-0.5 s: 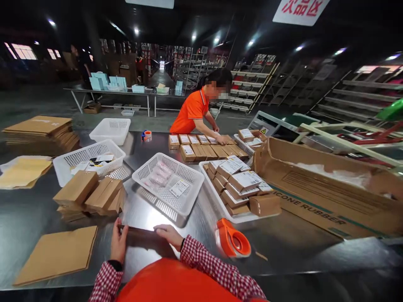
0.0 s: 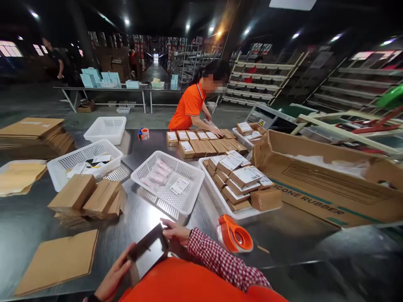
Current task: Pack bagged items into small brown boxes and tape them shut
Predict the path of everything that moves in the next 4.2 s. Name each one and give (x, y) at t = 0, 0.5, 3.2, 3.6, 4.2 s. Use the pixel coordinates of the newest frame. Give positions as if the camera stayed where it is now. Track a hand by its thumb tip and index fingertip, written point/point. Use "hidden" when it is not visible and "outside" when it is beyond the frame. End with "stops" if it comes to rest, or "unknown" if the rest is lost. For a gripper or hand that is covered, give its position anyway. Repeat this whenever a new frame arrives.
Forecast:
small brown cardboard box: (149, 253) (149, 246) (139, 232) (133, 244) (140, 252)
pink item in clear bag: hidden hidden hidden (131, 242) (137, 253)
left hand: (130, 260)/(135, 246) (136, 250)/(134, 241) (121, 224)/(128, 224) (120, 235)/(127, 234) (131, 271)/(129, 255)
right hand: (159, 230)/(157, 221) (154, 242)/(153, 227) unknown

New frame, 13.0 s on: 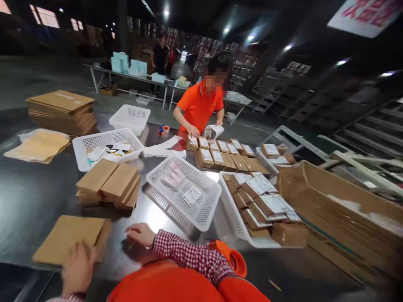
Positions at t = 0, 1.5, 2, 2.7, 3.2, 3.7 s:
small brown cardboard box: (71, 238) (166, 261) (166, 267) (167, 275) (162, 259) (147, 242)
left hand: (91, 251)/(86, 237) (146, 257)/(142, 245) unknown
right hand: (125, 231)/(125, 235) (163, 235)/(159, 238) unknown

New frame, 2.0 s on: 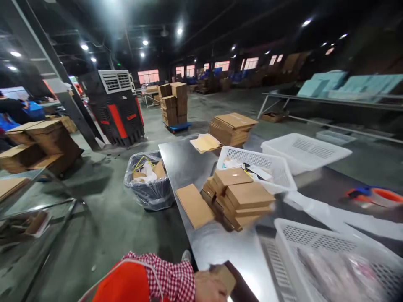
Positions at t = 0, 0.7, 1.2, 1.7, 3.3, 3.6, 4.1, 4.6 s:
small brown cardboard box: outside outside (253, 300) (243, 267) (243, 289) outside stops
pink item in clear bag: hidden hidden hidden hidden (226, 280) outside outside outside

